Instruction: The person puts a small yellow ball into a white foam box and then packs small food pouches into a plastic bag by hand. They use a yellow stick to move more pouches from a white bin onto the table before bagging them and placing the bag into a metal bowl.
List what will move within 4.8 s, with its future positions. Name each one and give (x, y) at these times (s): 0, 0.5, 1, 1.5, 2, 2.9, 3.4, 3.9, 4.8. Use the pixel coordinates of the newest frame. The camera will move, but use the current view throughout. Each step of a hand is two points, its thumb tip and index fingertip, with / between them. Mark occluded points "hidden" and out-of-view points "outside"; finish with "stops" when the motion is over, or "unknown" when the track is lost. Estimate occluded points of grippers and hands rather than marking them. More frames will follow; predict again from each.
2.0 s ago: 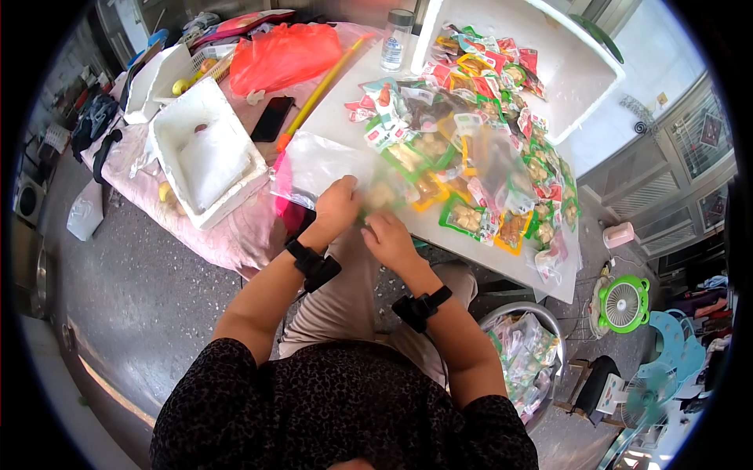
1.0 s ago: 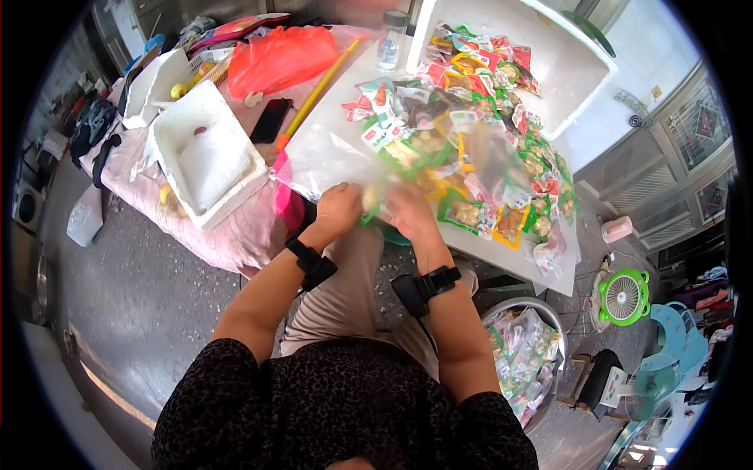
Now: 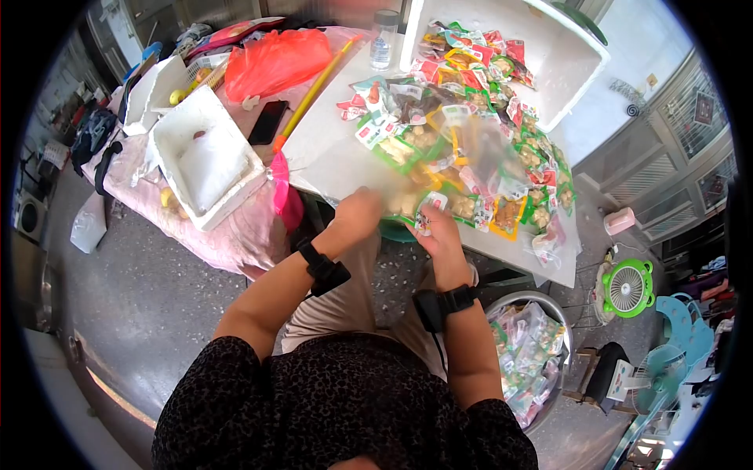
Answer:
clear plastic bag: (344, 172) (352, 169) (354, 173) (357, 172) (355, 167) (352, 169) (353, 172) (354, 178) (358, 181)
green food pouch: (413, 207) (392, 195) (364, 181) (368, 174) (365, 165) stops
green food pouch: (468, 208) (468, 208) (468, 208) (453, 201) (444, 209) (436, 214) (420, 214) (362, 190) (341, 184)
left hand: (377, 204)/(375, 202) (380, 203)/(382, 199) (381, 205)/(385, 199) (369, 210)/(368, 203) (366, 199)/(367, 196) (378, 209)/(376, 206) (383, 207)/(381, 206) (386, 214)/(384, 212) (363, 218)/(371, 205)
right hand: (423, 206)/(424, 195) (395, 206)/(396, 193) (381, 201)/(376, 193) (456, 206)/(463, 198) (453, 223)/(474, 208) (450, 215)/(452, 206) (434, 219)/(433, 207) (386, 198)/(381, 190) (407, 209)/(407, 207)

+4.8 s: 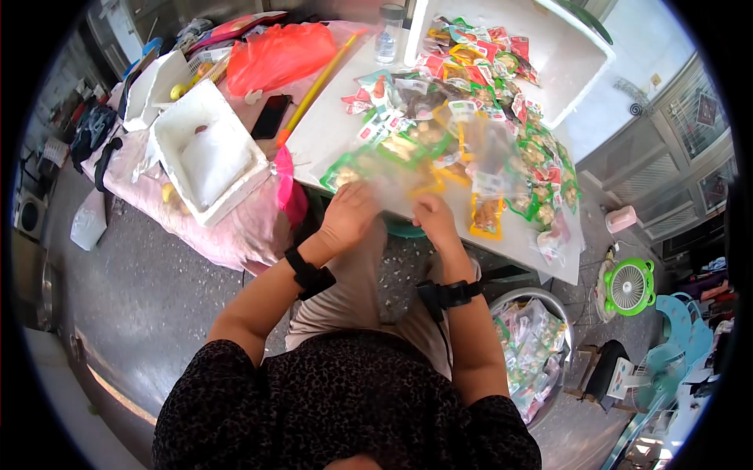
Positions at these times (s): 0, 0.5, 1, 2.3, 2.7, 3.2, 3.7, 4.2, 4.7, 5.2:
clear plastic bag: (365, 176) (382, 182) (451, 297) hidden hidden hidden hidden hidden hidden hidden
green food pouch: (347, 179) (354, 194) (469, 304) hidden hidden hidden hidden hidden hidden hidden
clear plastic bag: hidden hidden hidden hidden hidden hidden (208, 154) (366, 211) (363, 200) (350, 195)
yellow food pouch: (487, 209) (487, 209) (487, 209) (487, 209) (487, 209) (487, 209) (487, 209) (487, 209) (487, 209) (475, 198)
left hand: (369, 214)/(378, 201) (351, 157)/(363, 157) (410, 260)/(419, 257) (331, 216)/(336, 213) (217, 178)/(209, 166) (227, 176)/(222, 174) (222, 161)/(222, 163) (390, 250)/(385, 250) (376, 215)/(374, 211) (388, 210)/(389, 196)
right hand: (414, 204)/(413, 202) (446, 198)/(466, 173) (483, 308)/(483, 305) (495, 300)/(496, 295) (444, 280)/(449, 269) (446, 279)/(449, 270) (449, 279)/(452, 271) (397, 237)/(393, 239) (400, 225)/(397, 224) (466, 225)/(479, 209)

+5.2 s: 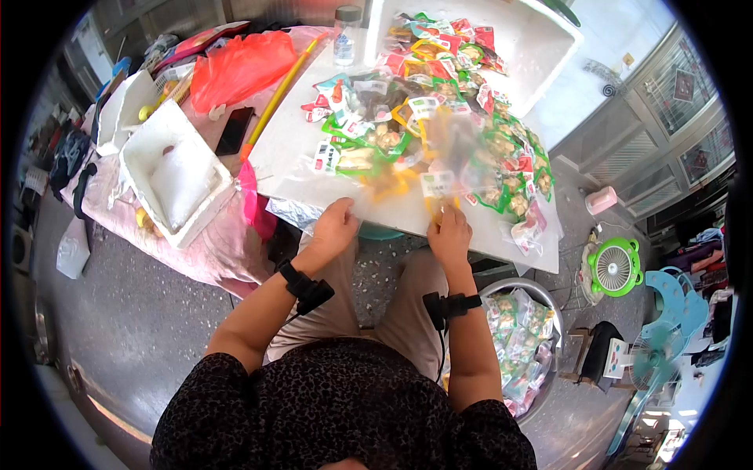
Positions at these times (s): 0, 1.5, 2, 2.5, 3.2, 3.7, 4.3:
clear plastic bag: (312, 206) (314, 221) (334, 248) (318, 135) (315, 171) stops
yellow food pouch: (441, 196) (402, 211) (387, 222) (420, 200) (391, 212) (370, 197) (349, 177)
left hand: (352, 217)/(352, 202) (364, 226)/(378, 206) (361, 218)/(369, 214) (352, 177)/(366, 166) (361, 202)/(363, 185) (354, 204)/(357, 197) (345, 207)/(350, 199)
right hand: (434, 224)/(446, 207) (391, 222)/(391, 220) (410, 240)/(414, 222) (432, 225)/(433, 212) (398, 230)/(399, 223) (385, 217)/(385, 218) (363, 204)/(359, 202)

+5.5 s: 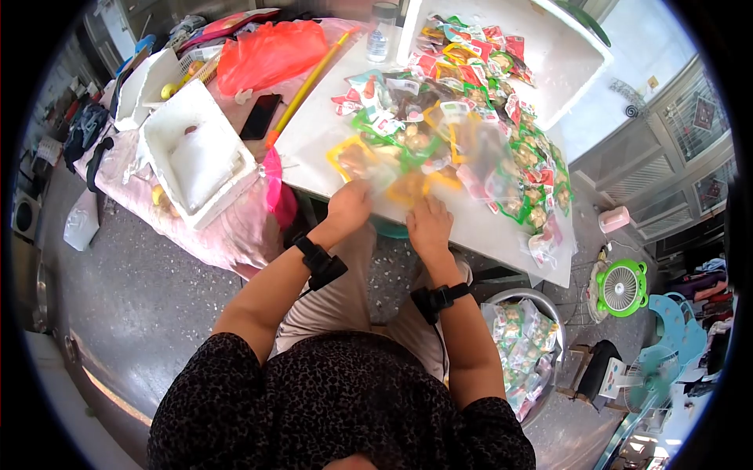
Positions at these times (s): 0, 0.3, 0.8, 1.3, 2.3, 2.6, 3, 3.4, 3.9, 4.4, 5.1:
yellow food pouch: (408, 188) (408, 190) (417, 232) (423, 249) (368, 185) (351, 182) (348, 180) (345, 178) (345, 178) (349, 183) (344, 180)
yellow food pouch: (445, 176) (445, 176) (445, 176) (445, 176) (445, 176) (445, 176) (447, 169) (450, 169) (436, 202) (419, 232) (415, 222)
left hand: (367, 195)/(369, 189) (367, 197)/(368, 187) (399, 247)/(407, 239) (382, 229)/(391, 210) (376, 205)/(373, 203) (374, 209)/(372, 208) (370, 208)/(368, 202) (376, 207)/(370, 200) (380, 205)/(376, 193) (397, 230)/(404, 219) (374, 208)/(371, 208)
right hand: (412, 215)/(417, 201) (417, 210)/(418, 202) (435, 247)/(443, 236) (444, 261)/(440, 244) (394, 204)/(389, 202) (379, 202)/(375, 206) (449, 183)/(450, 177) (449, 187)/(449, 182) (481, 207)/(475, 205) (452, 241)/(449, 237) (446, 230)/(444, 229)

